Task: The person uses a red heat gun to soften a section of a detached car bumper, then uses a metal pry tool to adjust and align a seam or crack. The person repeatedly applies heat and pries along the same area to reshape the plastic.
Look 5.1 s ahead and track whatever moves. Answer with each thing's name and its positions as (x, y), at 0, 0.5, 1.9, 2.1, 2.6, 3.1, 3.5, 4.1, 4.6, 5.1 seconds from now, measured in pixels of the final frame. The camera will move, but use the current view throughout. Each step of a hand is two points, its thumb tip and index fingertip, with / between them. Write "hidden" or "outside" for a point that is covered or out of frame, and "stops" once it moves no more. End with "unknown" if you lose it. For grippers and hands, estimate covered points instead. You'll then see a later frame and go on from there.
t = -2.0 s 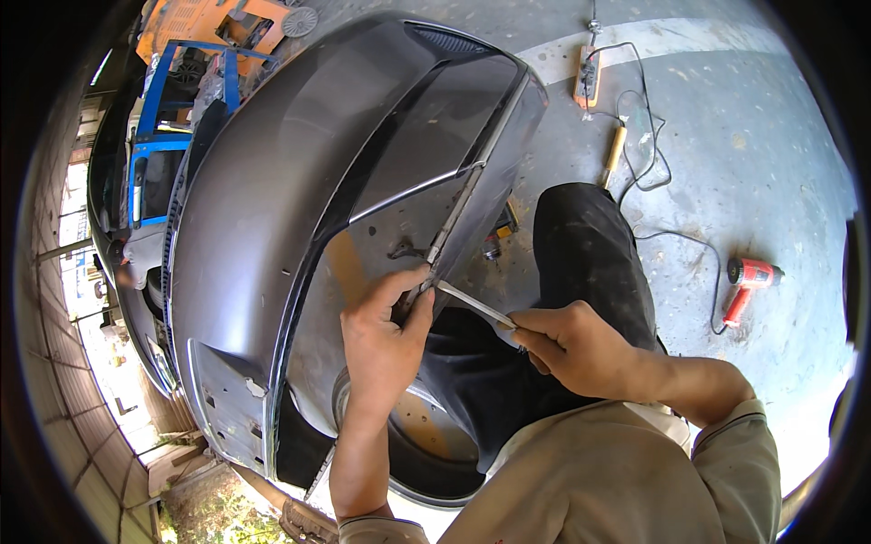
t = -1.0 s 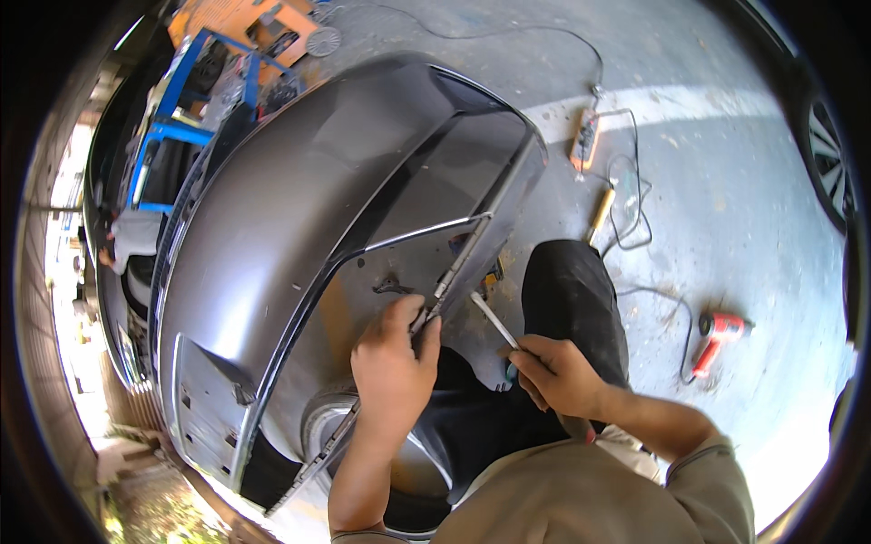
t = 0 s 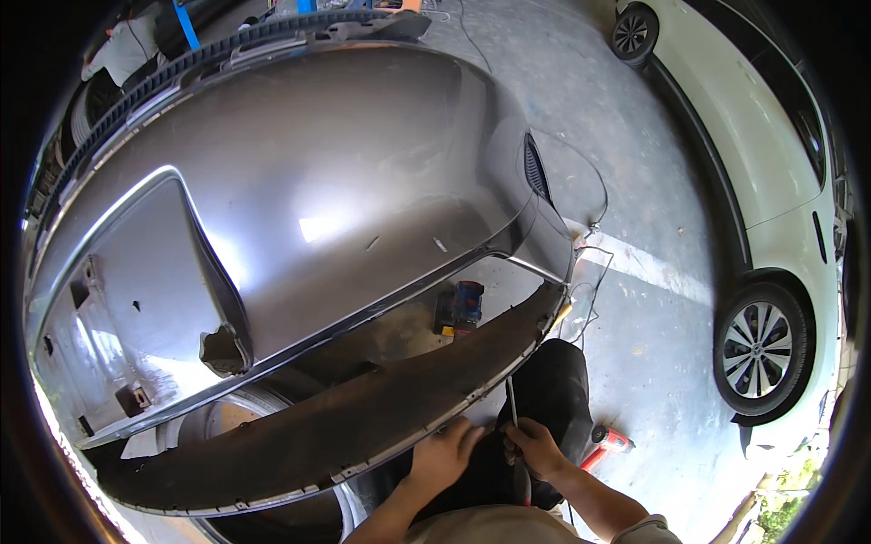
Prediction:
flat metal pry tool with red and black handle: (516, 424) (506, 448) (467, 441) (465, 442) (470, 435) (475, 433) (470, 433) (468, 428) (460, 409) hidden
left hand: (480, 435)/(471, 432) (461, 433)/(455, 417) (517, 478)/(511, 471) (460, 433)/(442, 405) (457, 403)/(446, 390) (463, 398)/(462, 364) (464, 512)/(463, 514) (336, 484)/(301, 469) outside outside
right hand: (508, 429)/(502, 433) (495, 455)/(495, 456) (469, 459)/(470, 451) (464, 455)/(465, 448) (470, 452)/(468, 439) (472, 447)/(472, 437) (470, 444)/(469, 435) (462, 437)/(464, 423) (458, 423)/(459, 411) (457, 418)/(461, 409)

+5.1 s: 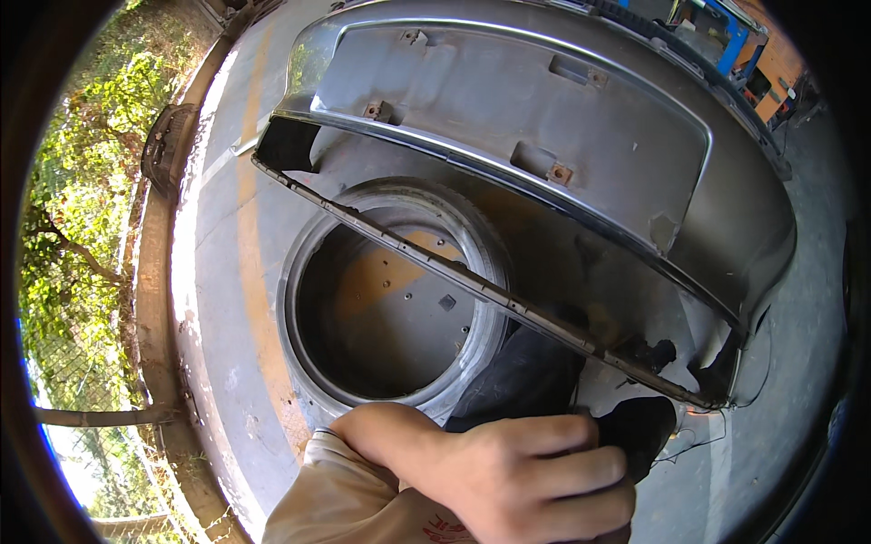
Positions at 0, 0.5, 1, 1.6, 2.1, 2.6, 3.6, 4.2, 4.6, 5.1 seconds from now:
flat metal pry tool with red and black handle: hidden hidden hidden (547, 389) (539, 381) (545, 384) (565, 498) hidden hidden hidden
left hand: (609, 508)/(596, 505) (577, 439)/(582, 428) (569, 416)/(570, 408) (683, 397)/(700, 389) (684, 392)/(695, 391) (687, 394)/(695, 391) (623, 454)/(627, 449) (554, 399)/(556, 397) (571, 440)/(572, 437) (555, 459)/(554, 455)
right hand: (563, 416)/(567, 415) (553, 411)/(558, 404) (535, 405)/(538, 401) (528, 404)/(538, 402) (516, 399)/(534, 391) (524, 404)/(532, 400) (559, 491)/(559, 490) (627, 477)/(624, 476) (694, 407)/(702, 403) (695, 404)/(696, 401)

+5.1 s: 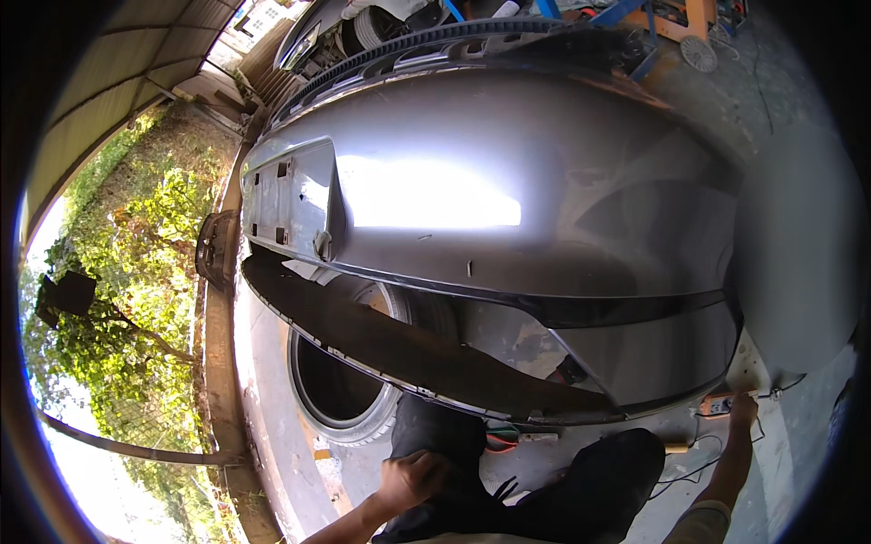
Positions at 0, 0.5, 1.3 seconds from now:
black power plug with cord: (736, 401) (707, 527) hidden
left hand: (445, 470)/(444, 466) (445, 440)/(440, 437) (410, 466)/(416, 456)
right hand: (739, 397)/(740, 393) (707, 514)/(706, 515) outside

